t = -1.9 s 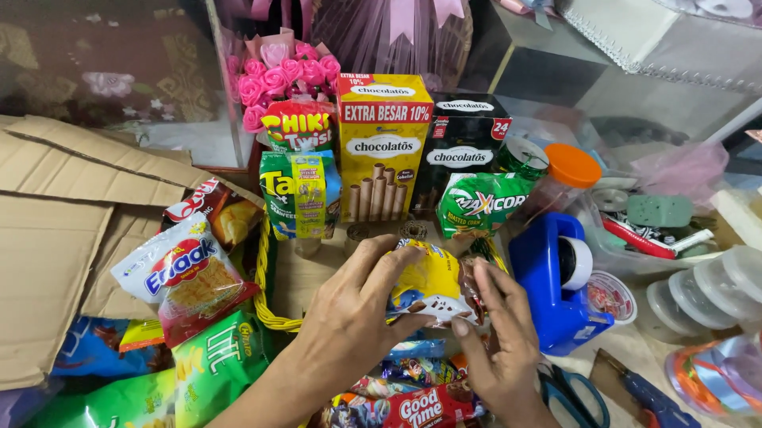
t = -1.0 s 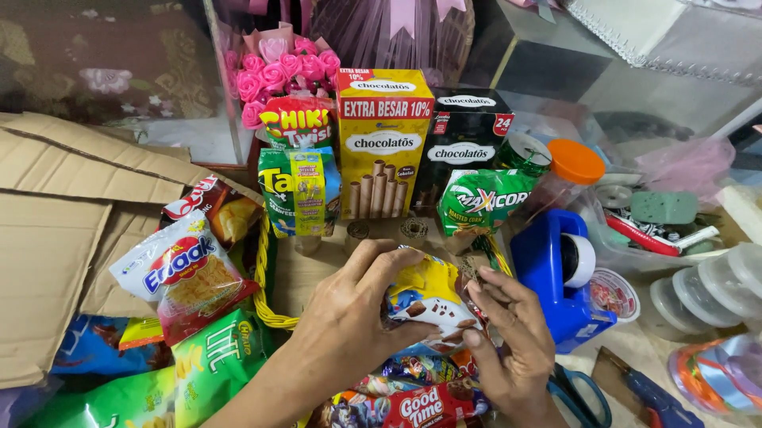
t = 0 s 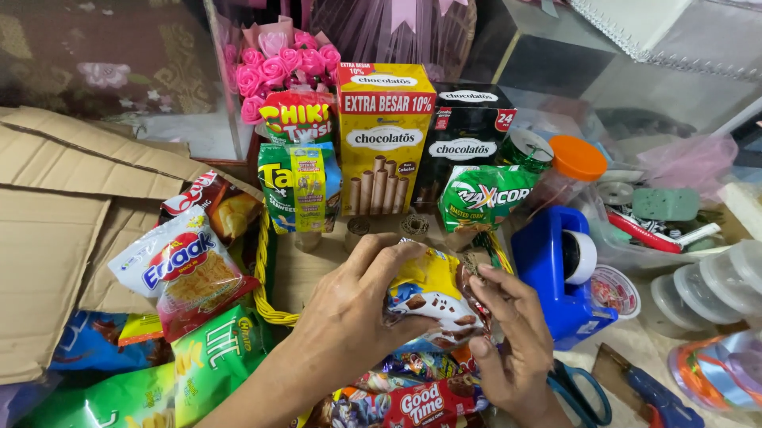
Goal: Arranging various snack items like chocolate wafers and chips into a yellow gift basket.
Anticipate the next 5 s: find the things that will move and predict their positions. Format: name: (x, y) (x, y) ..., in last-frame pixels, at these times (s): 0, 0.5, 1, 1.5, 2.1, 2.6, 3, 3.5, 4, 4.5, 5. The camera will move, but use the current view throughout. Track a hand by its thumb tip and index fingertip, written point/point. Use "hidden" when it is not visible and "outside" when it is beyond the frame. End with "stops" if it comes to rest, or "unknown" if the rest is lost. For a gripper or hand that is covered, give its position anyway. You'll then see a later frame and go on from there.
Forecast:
yellow and white Gery snack bag: (433, 300) (436, 301) (434, 292) (365, 240) (366, 259) (372, 262) (375, 260) (366, 257) stops
left hand: (435, 326)/(419, 248) (447, 329)/(430, 235) (428, 333)/(412, 236) (368, 275)/(345, 195) (356, 285)/(350, 223) (357, 286)/(349, 232) (365, 279)/(355, 224) (439, 277)/(437, 268) (439, 268)/(435, 254) (438, 268)/(436, 257) (444, 328)/(439, 326)
right hand: (477, 340)/(477, 283) (464, 330)/(480, 264) (477, 316)/(485, 258) (513, 295)/(522, 239) (488, 292)/(504, 241) (491, 287)/(493, 247) (483, 284)/(476, 261) (575, 370)/(557, 344) (578, 379)/(562, 353) (568, 376)/(552, 352) (554, 381)/(539, 355)

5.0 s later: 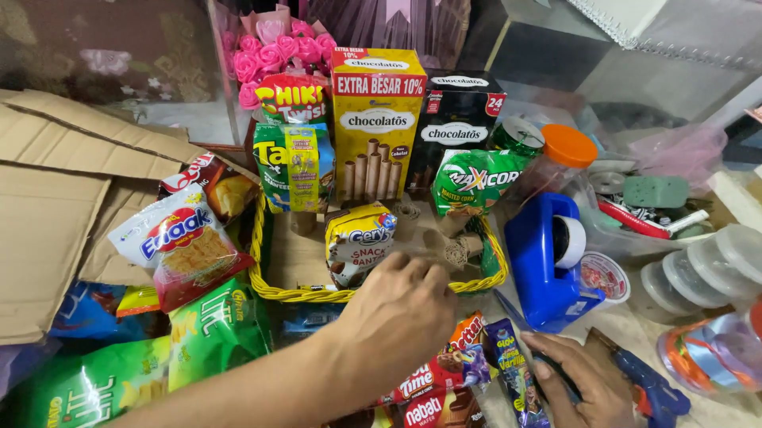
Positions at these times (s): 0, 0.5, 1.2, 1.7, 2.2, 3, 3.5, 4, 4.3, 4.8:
yellow and white Gery snack bag: (360, 244) (360, 244) (355, 248) (369, 248) (381, 250) (393, 261) (390, 227) (295, 256) (295, 256) (286, 246)
left hand: (433, 308)/(429, 306) (404, 384)/(393, 388) (383, 374)/(370, 374) (378, 373)/(367, 311) (378, 296)/(349, 220) (377, 300)/(359, 225) (279, 229)/(243, 161) (240, 219)/(211, 157) (243, 221)/(216, 160) (250, 225)/(228, 166)
right hand: (540, 359)/(527, 335) (483, 354)/(471, 327) (350, 250)/(364, 197) (361, 246)/(381, 208) (391, 244)/(392, 205) (414, 260)/(402, 203) (401, 239)/(423, 190) (311, 281)/(310, 221) (306, 263)/(303, 216) (333, 269)/(335, 208)

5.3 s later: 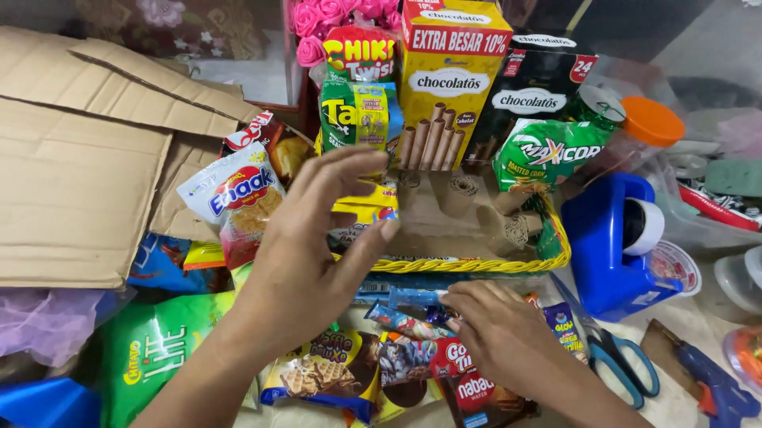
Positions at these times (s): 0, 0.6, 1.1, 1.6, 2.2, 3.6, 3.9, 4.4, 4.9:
red Good Time cookie pack: (445, 355) (445, 355) (452, 362) (467, 332) (478, 317) (514, 95) (511, 98) (506, 97) (536, 108)
left hand: (390, 225)/(390, 172) (404, 273)/(412, 221) (432, 308)/(435, 259) (419, 340)/(421, 294) (405, 277)/(412, 275) (422, 94)/(428, 65) (421, 95)/(428, 69) (418, 97)/(422, 71) (433, 114)/(441, 71)
right hand: (455, 319)/(443, 295) (425, 314)/(421, 276) (461, 378)/(448, 334) (490, 342)/(496, 335) (496, 338)/(487, 316) (591, 97)/(592, 86) (588, 99)/(587, 90) (581, 94)/(580, 85) (626, 108)/(623, 92)

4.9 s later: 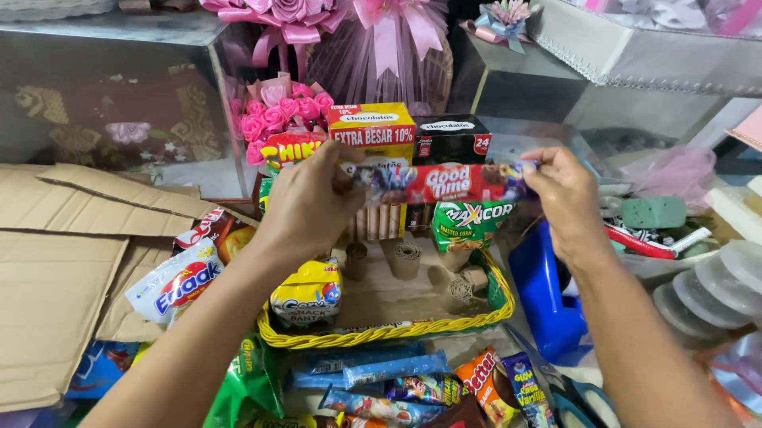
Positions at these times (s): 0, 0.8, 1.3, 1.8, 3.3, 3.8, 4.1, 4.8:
red Good Time cookie pack: (444, 183) (449, 374) (449, 374) (449, 374) (449, 374) (449, 374) (449, 374) hidden
green Maxicorn chip bag: (470, 222) (470, 222) (470, 222) (470, 222) (470, 222) (470, 222) (471, 211) (487, 216)
strip of clear tape: hidden hidden hidden hidden (604, 338) (611, 336) (558, 228) (485, 173)
left hand: (358, 198)/(359, 164) (360, 376)/(355, 333) (551, 342)/(537, 316) (586, 350)/(565, 324) (588, 343)/(595, 320) (590, 323)/(602, 299) (525, 227)/(527, 221) (477, 202)/(468, 190)
right hand: (524, 172)/(520, 160) (597, 302)/(597, 303) (585, 302)/(580, 308) (599, 305)/(599, 321) (605, 349)/(589, 358) (622, 362)/(626, 382) (602, 246)/(585, 249) (499, 164)/(495, 169)

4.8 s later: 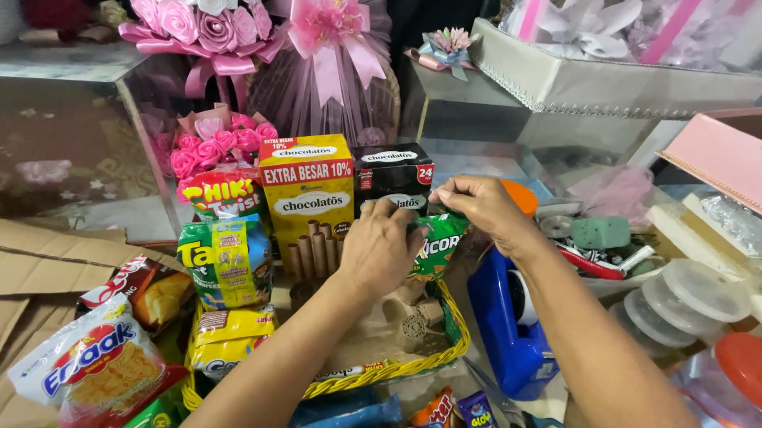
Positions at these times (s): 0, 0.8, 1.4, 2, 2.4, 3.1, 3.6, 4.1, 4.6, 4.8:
strip of clear tape: (426, 202) (436, 197) (436, 196) (432, 190) (434, 188) (431, 203) (425, 205) (421, 207) stops
left hand: (421, 232)/(412, 219) (426, 199)/(428, 196) (426, 196)/(429, 190) (422, 192)/(426, 186) (420, 190)/(426, 181) (434, 259)/(421, 235) (422, 259)/(415, 234) (422, 259)/(416, 233) (422, 256)/(419, 213) (422, 256)/(415, 215)
right hand: (438, 193)/(435, 198) (443, 206)/(432, 204) (443, 201)/(439, 183) (436, 203)/(436, 195) (442, 193)/(439, 191) (439, 197)/(437, 197) (432, 199)/(431, 199) (426, 204)/(424, 202) stops

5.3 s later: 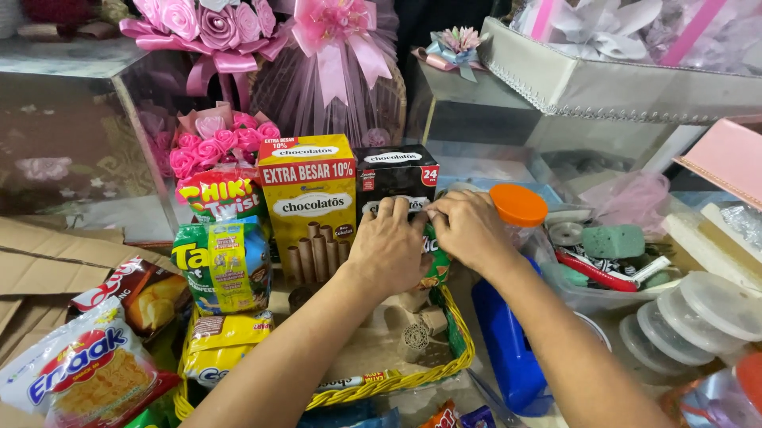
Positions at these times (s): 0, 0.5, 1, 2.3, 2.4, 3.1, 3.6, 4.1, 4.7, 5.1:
left hand: (433, 261)/(422, 214) (430, 258)/(423, 216) (431, 258)/(423, 216) (432, 257)/(419, 210) (433, 257)/(420, 209) (429, 259)/(420, 195) outside/(373, 384) outside (532, 424)/(559, 402) (526, 421)/(558, 403)
right hand: (433, 213)/(429, 217) (434, 217)/(432, 210) (438, 210)/(442, 192) (435, 194)/(422, 160) (435, 195)/(422, 161) (464, 216)/(448, 173) (607, 418)/(572, 346) (570, 347)/(562, 352) (564, 352)/(554, 351) (573, 349)/(568, 356)

